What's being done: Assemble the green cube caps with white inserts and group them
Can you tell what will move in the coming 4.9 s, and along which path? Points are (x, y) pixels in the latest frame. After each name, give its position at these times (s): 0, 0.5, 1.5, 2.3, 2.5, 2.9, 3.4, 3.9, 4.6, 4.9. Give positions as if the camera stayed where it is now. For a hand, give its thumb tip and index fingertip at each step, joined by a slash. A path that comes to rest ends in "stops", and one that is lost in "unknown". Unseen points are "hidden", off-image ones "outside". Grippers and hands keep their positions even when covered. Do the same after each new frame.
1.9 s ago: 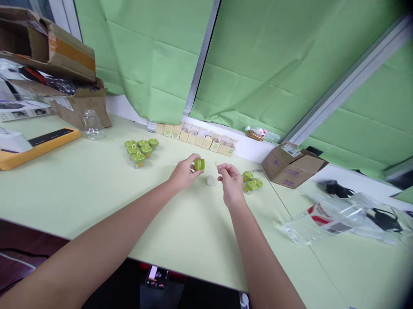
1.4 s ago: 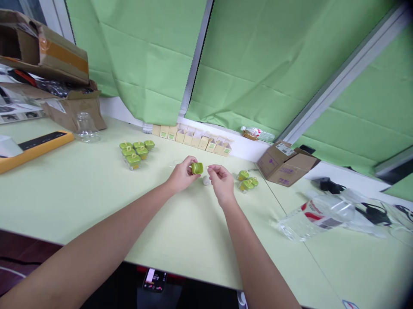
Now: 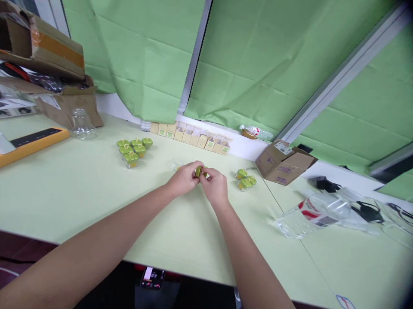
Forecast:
green cube cap: (198, 172) (201, 169) (210, 170) (197, 165) stops
white insert: (205, 180) (205, 180) hidden (208, 177) (206, 175) (204, 169) (202, 168) stops
left hand: (199, 178)/(205, 169) (203, 176)/(205, 166) (205, 176)/(209, 165) (196, 159)/(197, 164) stops
right hand: (203, 175)/(197, 171) (203, 170)/(206, 166) (208, 171)/(207, 168) (204, 176)/(205, 173) (203, 179)/(205, 173) (203, 174)/(209, 168) (201, 172)/(207, 167) (198, 172)/(202, 164) stops

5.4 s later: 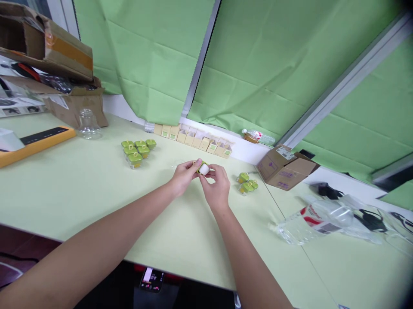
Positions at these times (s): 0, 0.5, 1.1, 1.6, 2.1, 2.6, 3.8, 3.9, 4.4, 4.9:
green cube cap: (201, 167) (201, 167) (201, 166) (201, 167) (200, 168) (201, 176) (201, 180) (199, 181) (227, 179) (240, 179)
white insert: (204, 169) (203, 169) (201, 167) (201, 168) (199, 170) (202, 181) hidden hidden hidden hidden
clear plastic cube base: hidden hidden hidden hidden hidden hidden (197, 185) (197, 186) (218, 185) (237, 184)
left hand: (200, 160)/(204, 166) (200, 160)/(204, 165) (199, 158)/(203, 164) (199, 158)/(202, 165) (198, 158)/(201, 165) (202, 167)/(201, 174) (201, 192)/(205, 176) (201, 193)/(205, 176) (194, 182)/(200, 168) (194, 180)/(198, 168)
right hand: (204, 175)/(206, 168) (203, 175)/(202, 166) (200, 174)/(207, 164) (201, 172)/(210, 163) (206, 172)/(211, 166) (205, 171)/(202, 172) (203, 175)/(199, 174) (201, 177)/(197, 176) (230, 175)/(229, 174) (217, 177)/(221, 171)

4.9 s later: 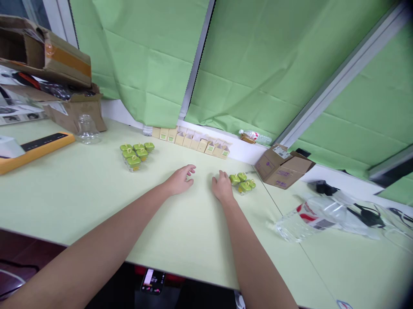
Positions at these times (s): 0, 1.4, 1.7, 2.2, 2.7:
green cube cap: (141, 153) (141, 153) (140, 152) (144, 153) (199, 180)
clear plastic cube base: (142, 158) (142, 158) (154, 164) (175, 174) (197, 185)
left hand: (192, 181)/(196, 169) (186, 172)/(190, 168) (163, 159)/(161, 149) (161, 162)/(163, 155) (196, 187)/(199, 170)
right hand: (215, 178)/(219, 171) (226, 186)/(228, 190) (215, 186)/(216, 191) (214, 186)/(214, 190) (202, 178)/(201, 175)

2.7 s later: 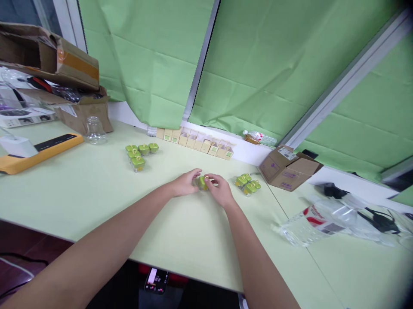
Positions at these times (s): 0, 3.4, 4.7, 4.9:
green cube cap: (203, 181) (193, 178) (196, 175) (194, 170)
clear plastic cube base: (201, 185) (179, 168) stops
left hand: (199, 188)/(203, 171) (197, 186)/(205, 178) (196, 181)/(206, 171) (195, 179)/(201, 167)
right hand: (205, 179)/(204, 176) (206, 168)/(205, 168) (202, 175)/(201, 172) (208, 176)/(207, 171)

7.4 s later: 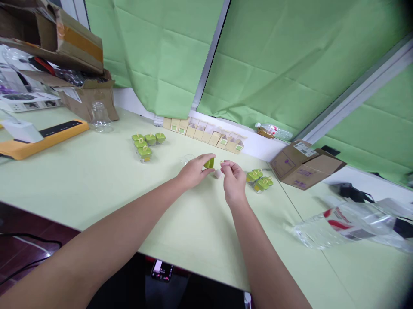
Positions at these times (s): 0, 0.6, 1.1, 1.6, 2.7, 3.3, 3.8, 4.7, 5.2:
green cube cap: (210, 162) (204, 164) (205, 174) (204, 175) (209, 176) (209, 175) (209, 175) (212, 176) (213, 179)
small pale ring: (222, 162) (221, 167) (221, 172) (215, 179) (217, 176) hidden hidden (211, 176) (212, 179)
left hand: (213, 169)/(216, 157) (206, 171)/(209, 161) (208, 181)/(210, 172) (207, 184)/(211, 170) (210, 184)/(212, 176) (210, 182)/(217, 180) (210, 182)/(216, 181) (211, 184)/(216, 180) (214, 187)/(219, 179)
right hand: (224, 164)/(224, 164) (223, 168)/(222, 164) (221, 172)/(222, 171) (219, 184)/(217, 187) (218, 176)/(219, 180) (212, 176)/(209, 176) (213, 177)/(211, 178) (226, 177)/(216, 174) (171, 272)/(167, 243)

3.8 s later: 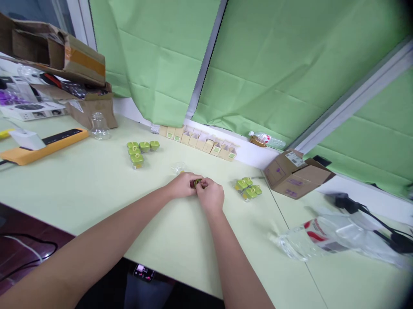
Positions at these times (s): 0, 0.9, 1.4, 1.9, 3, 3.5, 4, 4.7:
right hand: (202, 185)/(200, 186) (209, 186)/(201, 182) (155, 278)/(155, 249) (164, 284)/(162, 272) (160, 280)/(159, 269) unknown

